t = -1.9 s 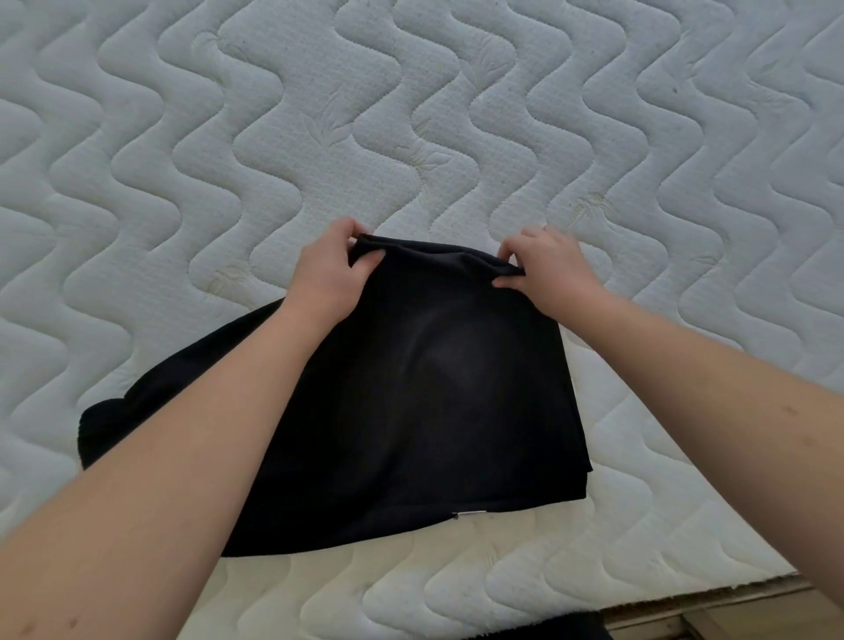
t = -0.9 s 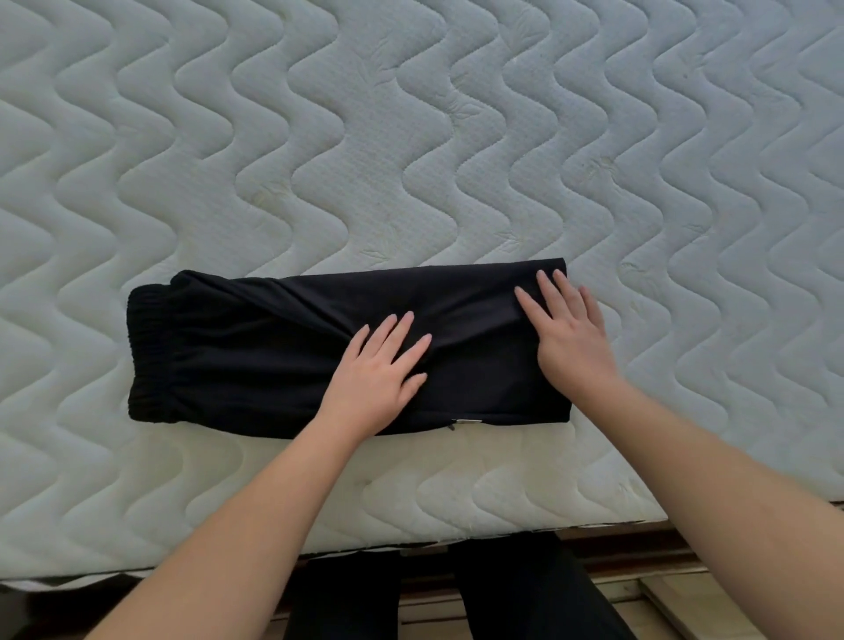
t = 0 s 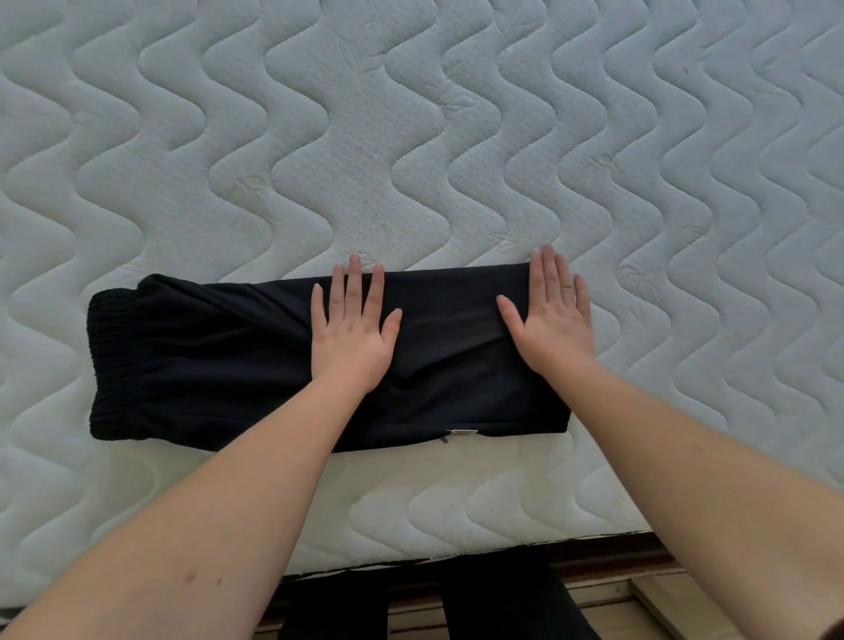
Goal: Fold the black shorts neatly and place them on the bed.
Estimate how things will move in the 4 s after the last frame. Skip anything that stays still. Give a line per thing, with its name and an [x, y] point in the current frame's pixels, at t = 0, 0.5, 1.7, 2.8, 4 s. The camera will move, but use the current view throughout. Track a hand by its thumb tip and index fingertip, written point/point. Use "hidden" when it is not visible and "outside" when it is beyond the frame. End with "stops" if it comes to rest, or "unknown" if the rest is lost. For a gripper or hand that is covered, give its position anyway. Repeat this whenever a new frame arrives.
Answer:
black shorts: [330, 359] [330, 359] [330, 359] [361, 359] [421, 349]
left hand: [392, 309]/[368, 264] [261, 300]/[250, 267] [260, 329]/[252, 279] [408, 385]/[409, 337] [381, 275]/[385, 257]
right hand: [508, 295]/[544, 252] [308, 308]/[315, 258] [333, 332]/[342, 286] [533, 311]/[541, 319] [527, 278]/[509, 228]

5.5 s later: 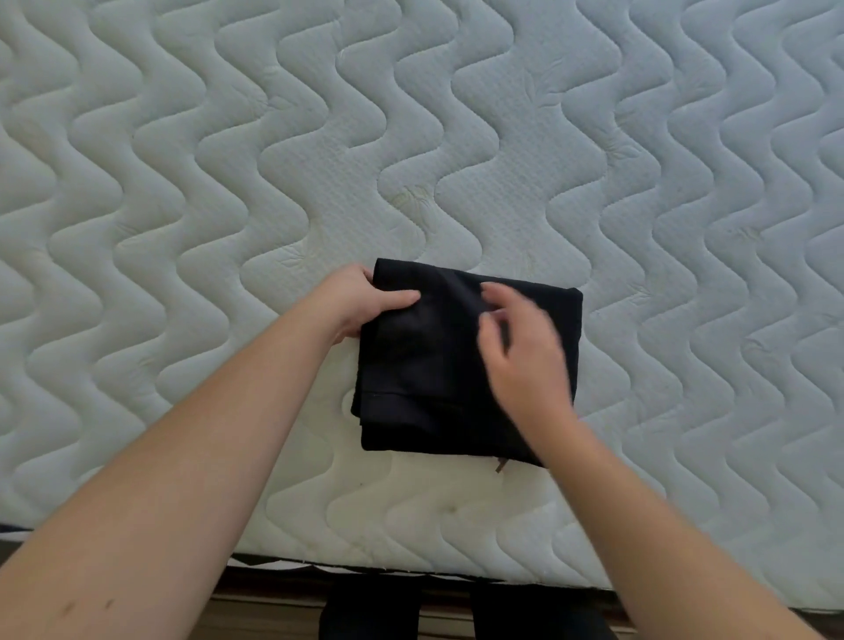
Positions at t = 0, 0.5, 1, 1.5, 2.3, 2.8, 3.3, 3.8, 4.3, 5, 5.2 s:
black shorts: [462, 363] [484, 359] [566, 270] [542, 316] [536, 312] [541, 310] [704, 374] outside hidden hidden hidden
left hand: [421, 295]/[401, 292] [401, 308]/[416, 290] [439, 307]/[465, 267] [461, 317]/[424, 284] [478, 276]/[421, 264] [494, 293]/[464, 272] [606, 350]/[585, 281] outside unknown
right hand: [485, 316]/[491, 283] [566, 313]/[569, 295] [683, 334]/[682, 293] [631, 377]/[650, 346] [603, 246]/[628, 216] [593, 306]/[617, 280] [794, 367]/[839, 315] outside unknown

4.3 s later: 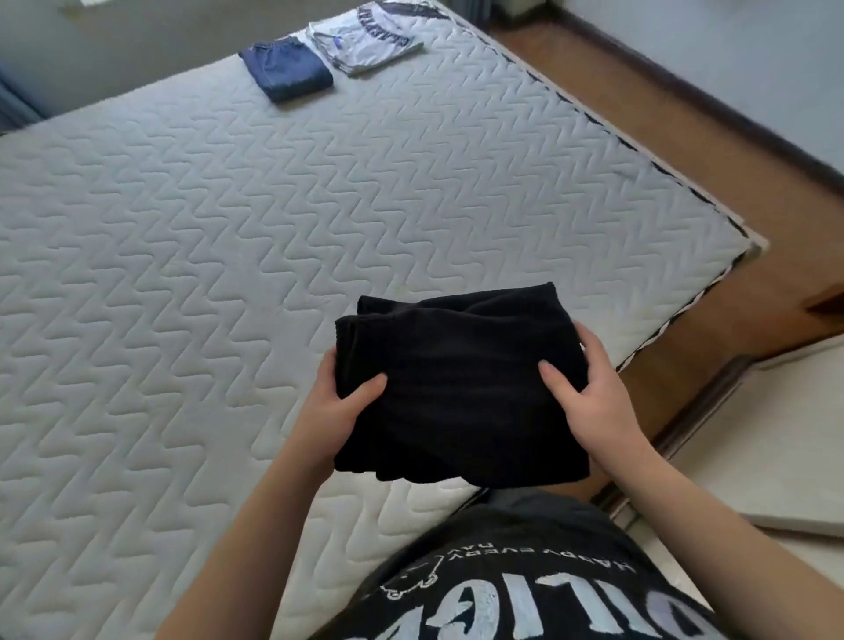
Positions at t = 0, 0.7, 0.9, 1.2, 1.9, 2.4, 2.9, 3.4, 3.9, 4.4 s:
black shorts: [459, 387] [609, 402] [668, 383] [728, 337] [834, 280] outside outside outside outside outside
left hand: [387, 376]/[365, 343] [558, 348]/[543, 299] [625, 332]/[610, 285] [699, 297]/[673, 258] [812, 236]/[786, 205] outside outside outside outside outside
right hand: [540, 362]/[560, 320] [709, 423]/[750, 395] [763, 411]/[805, 388] [807, 360]/[840, 338] outside outside outside outside outside outside

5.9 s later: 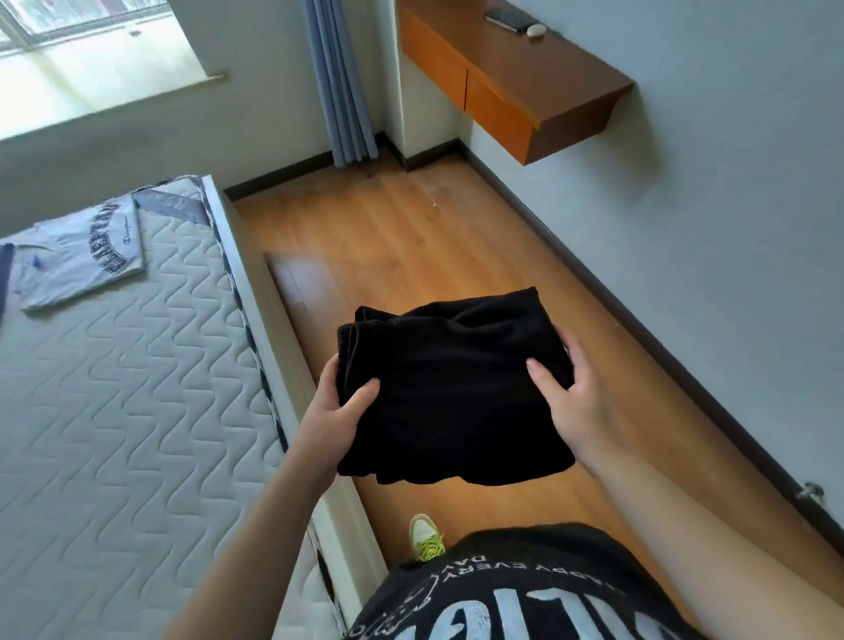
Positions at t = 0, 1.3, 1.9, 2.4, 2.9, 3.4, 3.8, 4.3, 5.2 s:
black shorts: [452, 389] [299, 98] [253, 45] [223, 6] outside outside outside outside outside
left hand: [378, 377]/[363, 347] [257, 113]/[241, 113] [219, 63]/[207, 63] [196, 26]/[180, 34] [126, 18]/[112, 23] [74, 21]/[60, 32] [23, 15]/[5, 26] outside outside
right hand: [528, 355]/[545, 319] [338, 87]/[338, 68] [289, 42]/[282, 17] [251, 4]/outside outside outside outside outside outside

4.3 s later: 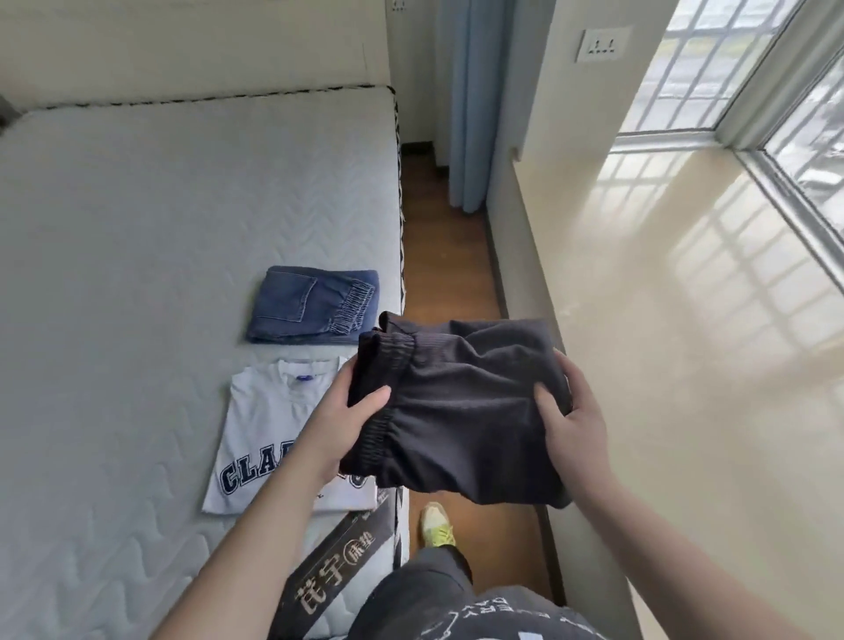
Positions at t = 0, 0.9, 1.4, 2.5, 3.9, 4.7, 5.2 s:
black shorts: [459, 412] [374, 226] [328, 227] [305, 283] [303, 283] [303, 283] [309, 295]
left hand: [390, 386]/[380, 351] [325, 253]/[311, 227] [292, 241]/[272, 234] [286, 280]/[262, 288] [278, 280]/[277, 266] [301, 313]/[285, 301] [347, 311]/[327, 303]
right hand: [539, 382]/[548, 348] [424, 229]/[426, 202] [378, 241]/[377, 229] [337, 272]/[352, 277] [332, 283]/[342, 262] [331, 320]/[338, 295] [348, 272]/[353, 273]

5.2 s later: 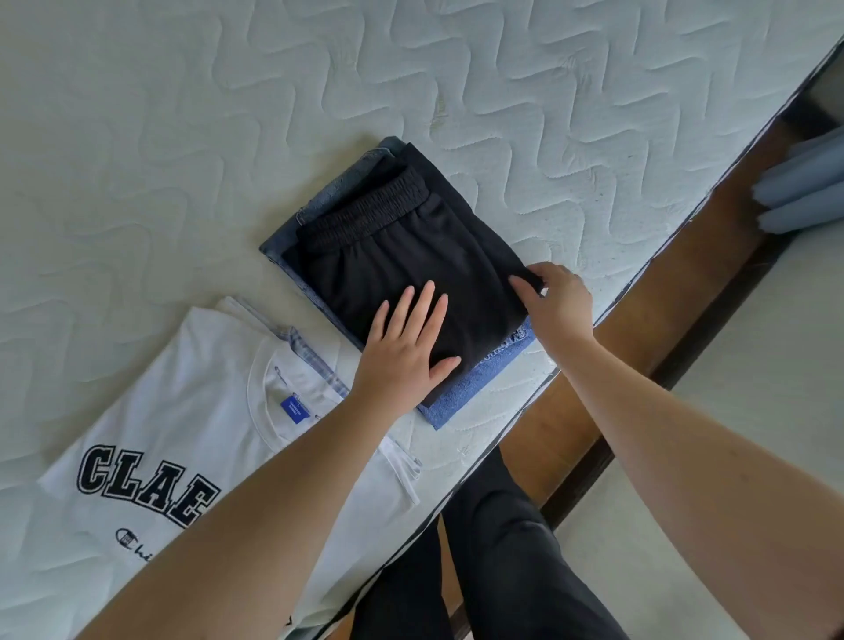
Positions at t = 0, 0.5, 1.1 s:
left hand: [451, 354]/[434, 300] [450, 357]/[425, 299] [424, 404]/[421, 371]
right hand: [515, 275]/[522, 275] [532, 285]/[533, 256] [481, 355]/[494, 311]

